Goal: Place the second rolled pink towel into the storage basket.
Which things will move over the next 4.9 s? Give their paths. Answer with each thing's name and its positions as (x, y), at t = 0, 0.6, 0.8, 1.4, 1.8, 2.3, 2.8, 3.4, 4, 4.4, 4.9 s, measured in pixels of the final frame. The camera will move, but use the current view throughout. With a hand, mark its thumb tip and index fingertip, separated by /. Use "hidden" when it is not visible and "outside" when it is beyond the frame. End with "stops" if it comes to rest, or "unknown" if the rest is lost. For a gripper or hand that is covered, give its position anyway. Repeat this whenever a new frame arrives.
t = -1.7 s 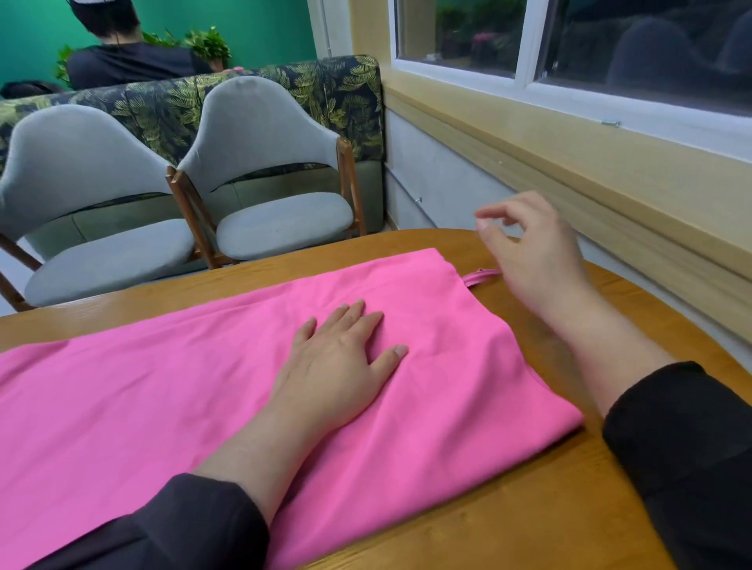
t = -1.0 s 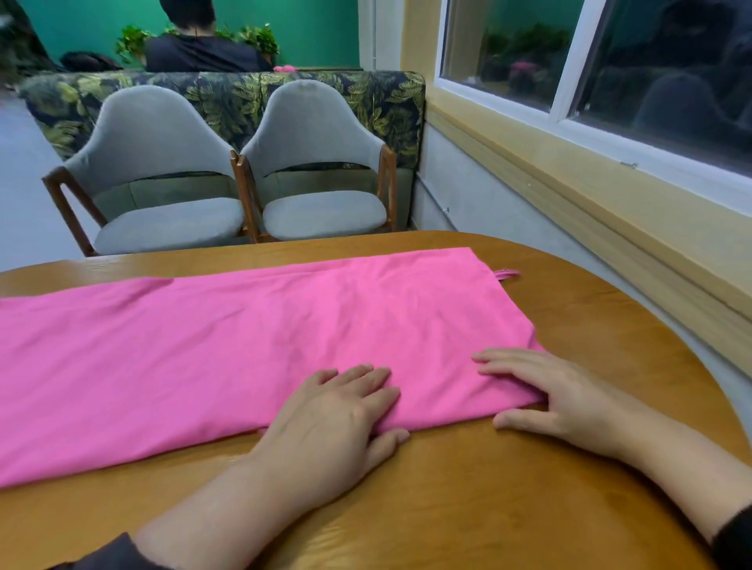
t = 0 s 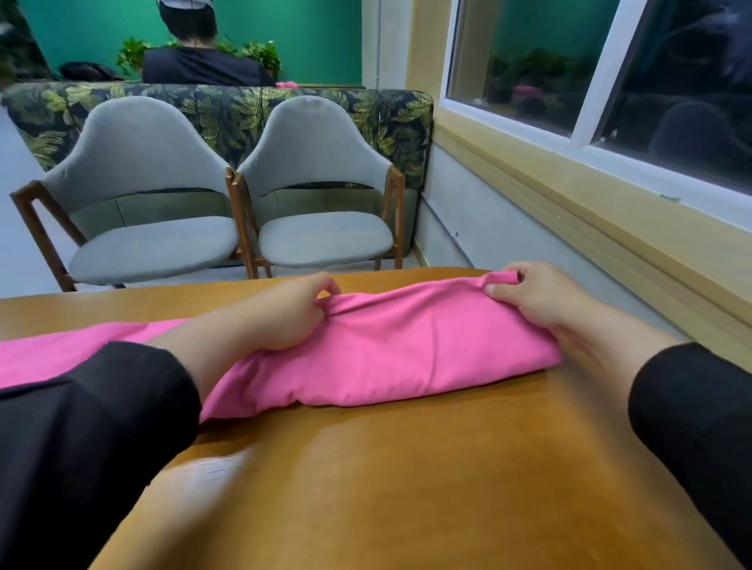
pink towel: (329, 353) (303, 363) (239, 370) (209, 371) (217, 339) (183, 351) (160, 355) (166, 359) (177, 358) (190, 357) (220, 352)
left hand: (315, 307)/(336, 296) (269, 343)/(284, 316) (172, 374)/(181, 350) outside outside outside/(13, 320) outside outside outside outside outside
right hand: (484, 286)/(488, 293) (364, 320)/(357, 306) (253, 343)/(252, 320) (181, 333)/(194, 343) (205, 304)/(219, 311) (171, 306)/(189, 304) (16, 398)/(35, 355) (34, 357)/(45, 353) (20, 368)/(24, 373) (18, 352)/(21, 358) (23, 357)/(44, 367)

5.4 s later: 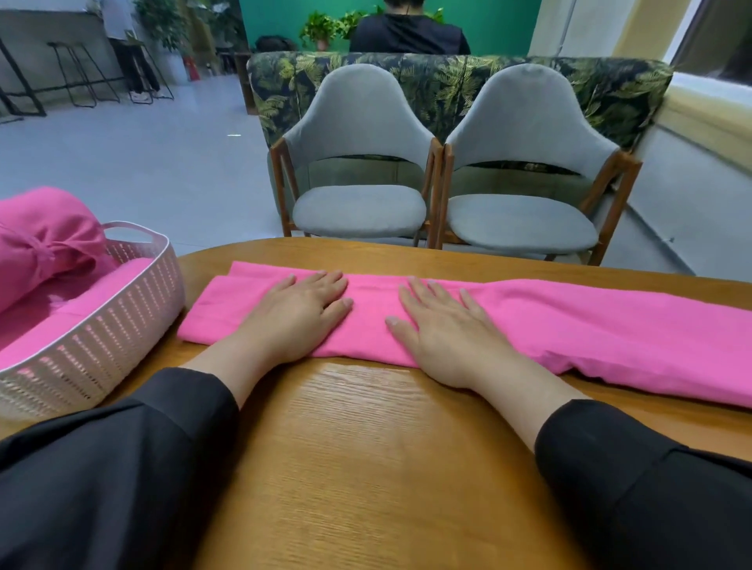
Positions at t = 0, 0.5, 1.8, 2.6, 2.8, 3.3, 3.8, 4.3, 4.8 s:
pink towel: (523, 323) (523, 323) (523, 323) (490, 294) (485, 321) (502, 355) (649, 432) (680, 461) (681, 461)
left hand: (348, 300)/(346, 273) (400, 287)/(388, 281) (533, 319)/(518, 284) (481, 291)/(468, 289) (522, 272)/(493, 272) (490, 342)/(475, 348) (630, 505)/(591, 372) outside/(644, 566) outside
right hand: (393, 315)/(403, 281) (571, 331)/(582, 297) (723, 366)/(708, 344) (593, 273)/(586, 260) (622, 258)/(641, 240) (569, 300)/(580, 265) (676, 441)/(672, 390) outside outside

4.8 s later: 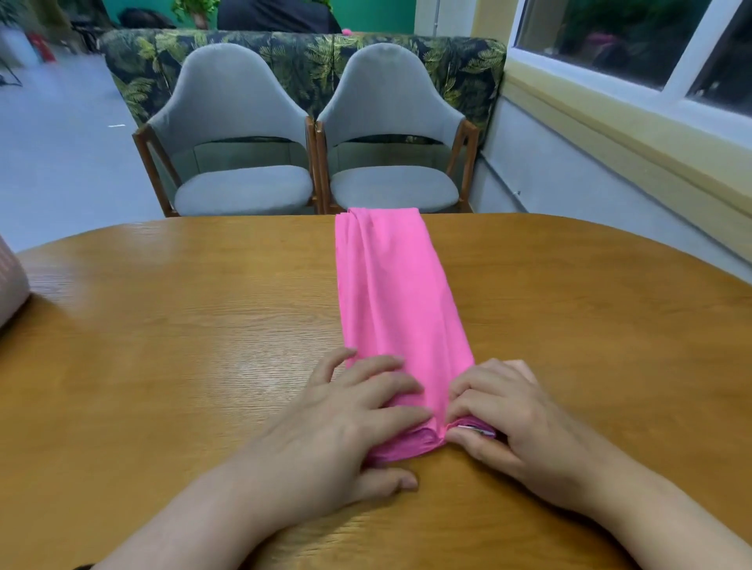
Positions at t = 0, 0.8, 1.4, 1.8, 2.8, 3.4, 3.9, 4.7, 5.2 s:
pink towel: (397, 317) (398, 311) (398, 313) (398, 308) (397, 300) (392, 296) (392, 289) (389, 292) (390, 285)
left hand: (421, 483)/(431, 410) (389, 417)/(379, 419) (381, 400)/(382, 398) (375, 391)/(367, 395) (376, 387)/(373, 360) (361, 356)/(360, 334) (373, 358)/(372, 338) (369, 327)/(362, 322) (364, 344)/(359, 316)
right hand: (442, 433)/(444, 427) (459, 404)/(451, 391) (458, 407)/(443, 391) (462, 387)/(457, 393) (452, 384)/(444, 358) (445, 340)/(449, 345) (443, 353)/(435, 345) (447, 346)/(427, 331) (438, 338)/(429, 318)

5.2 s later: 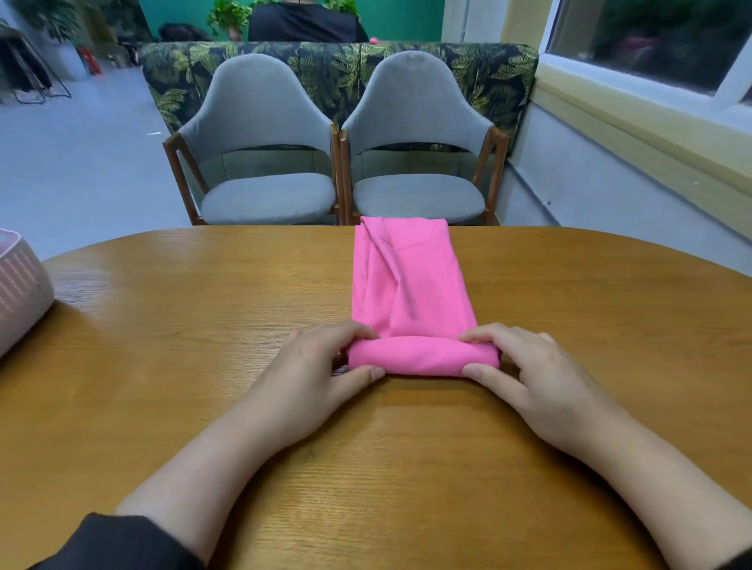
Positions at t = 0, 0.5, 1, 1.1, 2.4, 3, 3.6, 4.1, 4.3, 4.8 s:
left hand: (384, 372)/(379, 339) (372, 338)/(368, 338) (366, 363)/(389, 356) (386, 384)/(393, 353) (395, 389)/(394, 333) (382, 338)/(392, 345) (388, 365)/(385, 330) (380, 340)/(367, 331) (379, 342)/(379, 338) (377, 349)/(372, 349)
right hand: (465, 368)/(455, 343) (466, 345)/(456, 350) (475, 352)/(444, 355) (478, 354)/(439, 353) (445, 374)/(435, 337) (460, 335)/(451, 339) (463, 357)/(449, 334) (458, 334)/(468, 336) (454, 342)/(444, 339) (464, 361)/(453, 335)

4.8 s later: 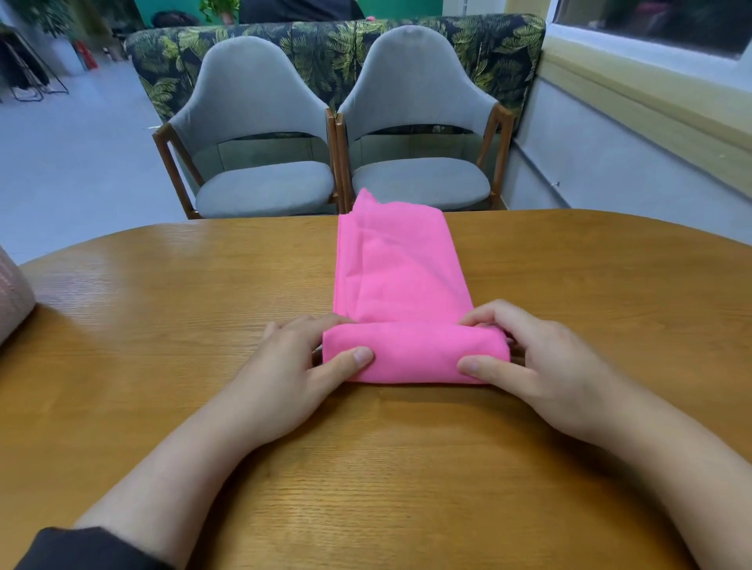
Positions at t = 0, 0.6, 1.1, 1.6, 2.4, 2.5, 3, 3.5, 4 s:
pink towel: (407, 306) (401, 305) (405, 305) (403, 307) (405, 317) (407, 315) (398, 300) (396, 330) (396, 314)
left hand: (370, 352)/(367, 350) (362, 336)/(367, 322) (369, 356)/(361, 351) (333, 329)/(358, 322) (381, 351)/(380, 322) (403, 396)/(397, 320) (379, 349)/(376, 305) (369, 318)/(368, 339) (380, 338)/(383, 312)
right hand: (467, 364)/(456, 333) (459, 342)/(456, 324) (463, 350)/(452, 332) (455, 319)/(452, 313) (444, 341)/(440, 348) (441, 328)/(444, 344) (418, 371)/(417, 297) (426, 350)/(421, 351) (435, 323)/(428, 307)

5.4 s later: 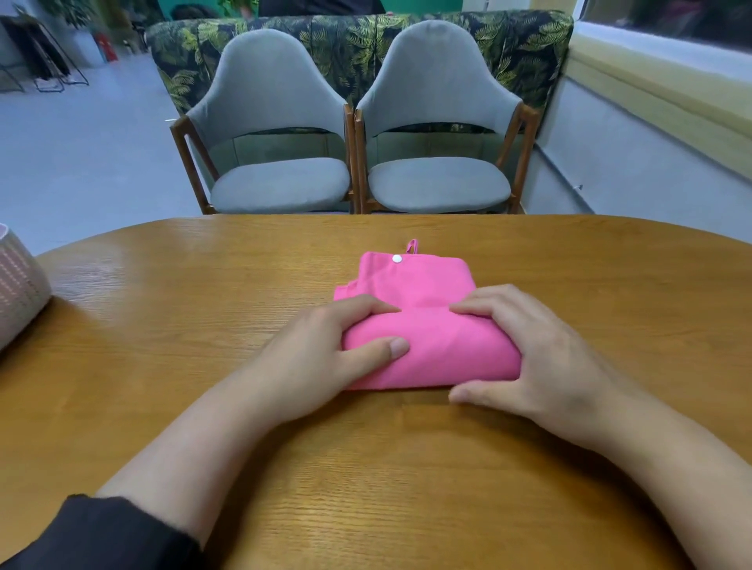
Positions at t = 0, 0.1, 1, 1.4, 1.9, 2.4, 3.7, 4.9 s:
pink towel: (421, 329) (422, 334) (418, 346) (420, 388) (410, 362) (434, 294) (470, 319) (419, 304)
left hand: (407, 347)/(401, 317) (404, 336)/(401, 325) (385, 361)/(390, 323) (373, 353)/(379, 343) (388, 345)/(397, 328) (336, 248)/(381, 270) (402, 313)/(421, 336) unknown
right hand: (448, 401)/(444, 314) (449, 390)/(443, 316) (447, 405)/(439, 313) (454, 403)/(437, 353) (470, 343)/(440, 331) (425, 324)/(456, 281) (455, 317)/(466, 282) (471, 289)/(439, 265)

